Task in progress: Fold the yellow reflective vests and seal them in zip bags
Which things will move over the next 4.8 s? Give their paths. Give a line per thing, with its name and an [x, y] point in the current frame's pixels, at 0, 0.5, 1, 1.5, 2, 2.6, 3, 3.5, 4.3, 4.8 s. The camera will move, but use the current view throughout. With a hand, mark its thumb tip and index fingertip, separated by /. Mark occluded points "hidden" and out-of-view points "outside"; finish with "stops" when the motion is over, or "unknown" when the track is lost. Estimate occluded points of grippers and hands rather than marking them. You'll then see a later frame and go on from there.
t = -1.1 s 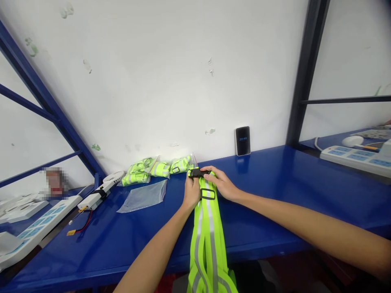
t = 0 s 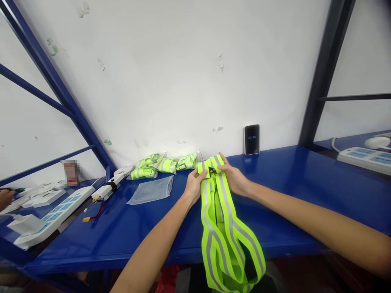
yellow reflective strap vest: [222, 215] [222, 218] [221, 218] [221, 216] [220, 214] [219, 213] [225, 213] [219, 198] [215, 197] [216, 199]
left hand: [209, 170]/[208, 165] [200, 176]/[197, 161] [205, 170]/[211, 169] [201, 167]/[208, 165] unknown
right hand: [218, 171]/[214, 153] [214, 175]/[212, 166] [218, 170]/[214, 160] [216, 177]/[213, 167] [217, 177]/[218, 164] [219, 175]/[220, 165] [220, 172]/[213, 167] stops

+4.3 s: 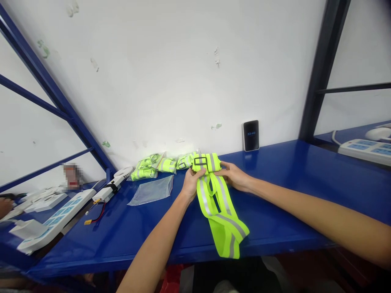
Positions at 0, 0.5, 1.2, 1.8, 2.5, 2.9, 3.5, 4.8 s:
yellow reflective strap vest: [216, 195] [216, 197] [210, 189] [214, 187] [215, 193] [213, 179] [212, 177] [220, 168]
left hand: [206, 169]/[205, 164] [201, 168]/[208, 165] [210, 172]/[212, 170] [203, 168]/[213, 167] [202, 165]/[214, 169] [209, 175]/[205, 163] [204, 173]/[204, 161] [214, 173]/[212, 167]
right hand: [213, 174]/[210, 164] [213, 169]/[210, 165] [215, 166]/[212, 161] [216, 166]/[215, 157] [218, 174]/[211, 165] [219, 172]/[215, 157] [216, 174]/[216, 163] [223, 169]/[221, 155]

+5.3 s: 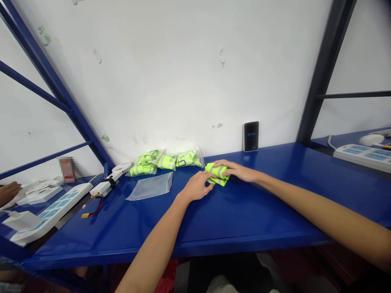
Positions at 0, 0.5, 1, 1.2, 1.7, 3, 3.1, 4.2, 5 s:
yellow reflective strap vest: [218, 173] [216, 175] [215, 175] [217, 177] [216, 177] [217, 172] [218, 172] [209, 184] [214, 174]
clear plastic zip bag: [151, 186] [151, 186] [151, 186] [151, 186] [151, 186] [148, 188] [148, 187] [181, 183] [187, 176]
left hand: [214, 185]/[217, 179] [208, 186]/[216, 176] [212, 183]/[216, 178] [215, 179]/[214, 178] [214, 187]/[212, 182] [172, 170]/[168, 172] [173, 171]/[171, 175] [188, 161]/[197, 162] [210, 186]/[204, 160]
right hand: [223, 173]/[213, 167] [218, 176]/[208, 167] [218, 174]/[208, 164] [218, 174]/[207, 167] [220, 173]/[207, 167] [218, 169]/[212, 159] [219, 167]/[213, 161] [210, 176]/[202, 172] [217, 165]/[212, 159]

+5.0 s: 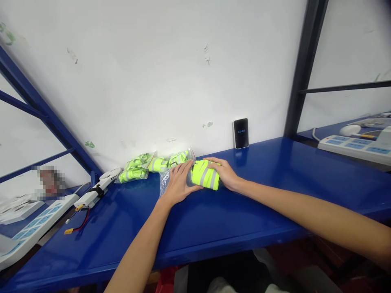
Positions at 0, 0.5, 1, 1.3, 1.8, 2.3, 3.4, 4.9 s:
yellow reflective strap vest: [205, 175] [210, 179] [212, 178] [214, 176] [209, 181] [207, 182] [204, 176] [201, 179]
clear plastic zip bag: [176, 181] [179, 183] [184, 182] [186, 182] [180, 182] [178, 183] [181, 177] [186, 177]
left hand: [202, 188]/[195, 162] [201, 189]/[198, 164] [204, 192]/[199, 163] [206, 195]/[200, 164] [210, 201]/[203, 165] [209, 199]/[199, 166] [208, 193]/[200, 161] [201, 185]/[204, 172]
right hand: [208, 165]/[203, 160] [209, 171]/[201, 169] [210, 170]/[201, 169] [212, 168]/[202, 167] [207, 174]/[199, 167] [206, 177]/[196, 169] [203, 174]/[201, 161] [200, 190]/[194, 168]

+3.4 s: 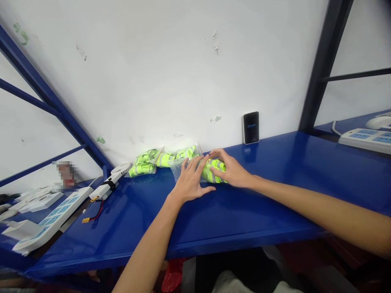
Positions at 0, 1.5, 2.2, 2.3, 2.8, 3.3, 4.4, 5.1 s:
yellow reflective strap vest: [213, 171] [210, 174] [206, 174] [207, 174] [201, 172] [189, 175] [208, 180] [213, 201]
clear plastic zip bag: [191, 171] [195, 172] [192, 174] [193, 174] [191, 174] [186, 175] [204, 177] [210, 203]
left hand: [217, 188]/[209, 156] [209, 180]/[213, 167] [211, 182]/[205, 166] [212, 183]/[207, 166] [212, 179]/[204, 163] [207, 176]/[210, 171] [198, 161]/[198, 159] [211, 174]/[213, 176]
right hand: [212, 169]/[210, 156] [209, 184]/[202, 163] [215, 180]/[206, 168] [213, 180]/[207, 171] [214, 179]/[205, 168] [211, 194]/[201, 181] [214, 160]/[215, 160] [215, 179]/[216, 182]

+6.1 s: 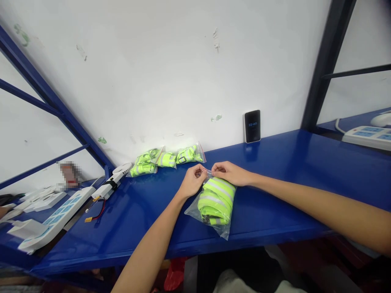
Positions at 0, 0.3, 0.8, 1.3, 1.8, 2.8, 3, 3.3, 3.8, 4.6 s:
yellow reflective strap vest: [217, 201] [216, 201] [217, 203] [217, 203] [212, 200] [209, 204] [209, 208] [210, 210] [213, 211] [216, 206]
clear plastic zip bag: [213, 203] [213, 204] [214, 205] [214, 206] [210, 202] [208, 207] [209, 209] [210, 211] [213, 213] [216, 207]
left hand: [209, 171]/[208, 175] [212, 174]/[212, 177] [212, 175]/[212, 177] [208, 171]/[210, 178] [205, 174]/[203, 175] [203, 180]/[204, 181] [205, 181]/[204, 184] [207, 182]/[204, 186] [213, 183]/[209, 187] [203, 167]/[203, 171]
right hand: [211, 174]/[213, 177] [211, 174]/[212, 177] [210, 175]/[213, 178] [210, 174]/[214, 177] [215, 171]/[213, 172] [217, 177]/[211, 172] [213, 178]/[211, 178] [211, 180]/[213, 184] [211, 183]/[215, 187] [212, 176]/[215, 181]

